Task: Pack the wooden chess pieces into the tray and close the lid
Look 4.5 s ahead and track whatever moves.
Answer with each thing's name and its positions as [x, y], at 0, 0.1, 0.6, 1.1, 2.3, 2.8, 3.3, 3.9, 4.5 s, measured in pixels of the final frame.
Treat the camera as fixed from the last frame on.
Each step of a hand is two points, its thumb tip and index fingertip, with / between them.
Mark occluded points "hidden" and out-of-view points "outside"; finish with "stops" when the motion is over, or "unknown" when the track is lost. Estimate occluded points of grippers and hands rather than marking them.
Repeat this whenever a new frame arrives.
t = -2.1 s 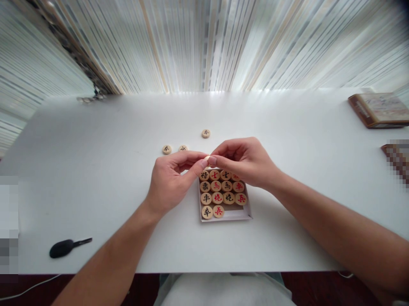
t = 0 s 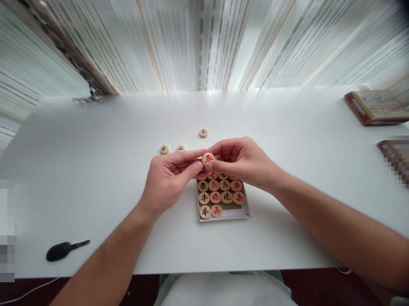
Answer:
left hand: [210, 163]/[208, 150] [211, 164]/[210, 152] [212, 168]/[214, 157] [215, 169]/[209, 154] [214, 169]/[208, 151] [212, 163]/[212, 149] [210, 160]/[212, 153] [219, 174]/[216, 154] [218, 170]/[217, 154]
right hand: [202, 174]/[201, 163] [200, 176]/[204, 165] [200, 175]/[212, 173] [204, 175]/[206, 173] [210, 173]/[204, 152] [212, 171]/[206, 153] [209, 174]/[206, 161] [209, 172]/[214, 172] [212, 169]/[213, 170]

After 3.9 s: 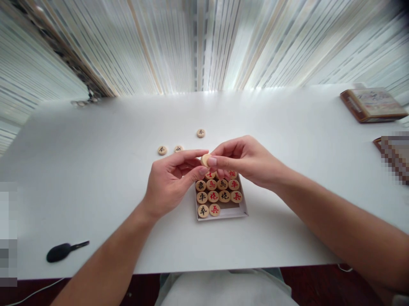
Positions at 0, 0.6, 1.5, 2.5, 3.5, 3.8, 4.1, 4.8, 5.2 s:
round wooden chess piece with red character: [206, 161] [207, 159] [209, 163] [220, 179] [220, 207] [216, 210] stops
left hand: [215, 174]/[211, 154] [213, 169]/[213, 154] [210, 170]/[217, 156] [221, 184]/[227, 170] [206, 164]/[209, 163] [207, 165]/[209, 164] [207, 166]/[209, 163] [205, 163]/[208, 162] [164, 139]/[168, 139]
right hand: [204, 171]/[210, 171] [207, 168]/[208, 169] [209, 178]/[209, 175] [219, 195]/[221, 179] [220, 210]/[224, 211] [218, 212]/[221, 214] [217, 212]/[221, 216] [216, 210]/[222, 216] [222, 202]/[224, 207]

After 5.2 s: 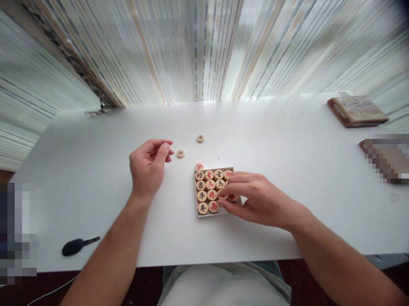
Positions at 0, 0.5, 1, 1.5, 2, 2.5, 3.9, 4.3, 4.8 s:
round wooden chess piece with black character: [166, 154] [166, 154] [166, 154] [163, 153] [203, 170] [218, 179] [222, 178] [226, 183] [224, 182]
left hand: [168, 144]/[172, 144] [163, 147]/[162, 142] [166, 157]/[164, 144] [168, 155]/[166, 150] [208, 173]/[202, 163] [226, 189]/[219, 176] [226, 186]/[227, 169] [224, 193]/[232, 173] [226, 193]/[231, 173]
right hand: [219, 198]/[222, 203] [237, 157]/[233, 159] [235, 154]/[233, 157] [234, 154]/[232, 157] [231, 158]/[229, 163] [218, 185]/[217, 184] [221, 184]/[220, 176] [217, 195]/[222, 185] [222, 180]/[221, 185]

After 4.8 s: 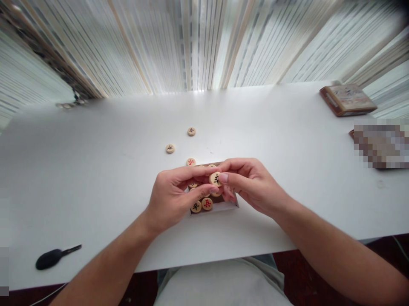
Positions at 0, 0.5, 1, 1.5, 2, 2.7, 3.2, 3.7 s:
round wooden chess piece with black character: [216, 179] [221, 180] [219, 182] [217, 179] [216, 176] [216, 172] [215, 173] [213, 171]
left hand: [219, 191]/[224, 169] [217, 190]/[227, 169] [220, 194]/[225, 173] [218, 188]/[220, 168] [215, 183]/[222, 168] [212, 178]/[210, 167] [219, 189]/[215, 165] [218, 182]/[215, 163]
right hand: [214, 176]/[214, 182] [210, 200]/[219, 183] [210, 194]/[219, 188] [215, 197]/[215, 185] [215, 192]/[215, 177] [216, 181]/[212, 165] [215, 178]/[207, 165] [219, 172]/[210, 164]

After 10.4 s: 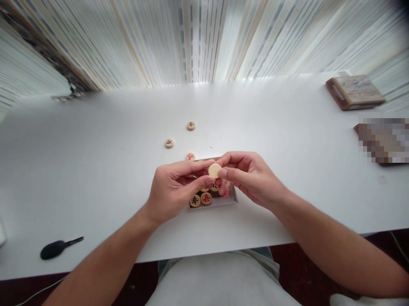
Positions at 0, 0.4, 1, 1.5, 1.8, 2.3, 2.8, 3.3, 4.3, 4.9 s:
round wooden chess piece with black character: [215, 171] [217, 174] [216, 174] [212, 170] [212, 167] [209, 175] [211, 185] [222, 199] [221, 197] [217, 198]
left hand: [219, 184]/[218, 163] [217, 182]/[220, 163] [217, 183]/[224, 165] [211, 176]/[212, 168] [209, 173]/[209, 161] [211, 172]/[213, 157] [213, 178]/[209, 154] [205, 167]/[205, 155] [207, 169]/[208, 160] [209, 170]/[210, 161]
right hand: [212, 174]/[214, 175] [213, 186]/[218, 177] [209, 182]/[217, 180] [211, 180]/[208, 167] [209, 184]/[210, 164] [210, 184]/[205, 171] [211, 190]/[205, 181] [226, 204]/[228, 200] [223, 211]/[219, 203] [221, 216]/[216, 206]

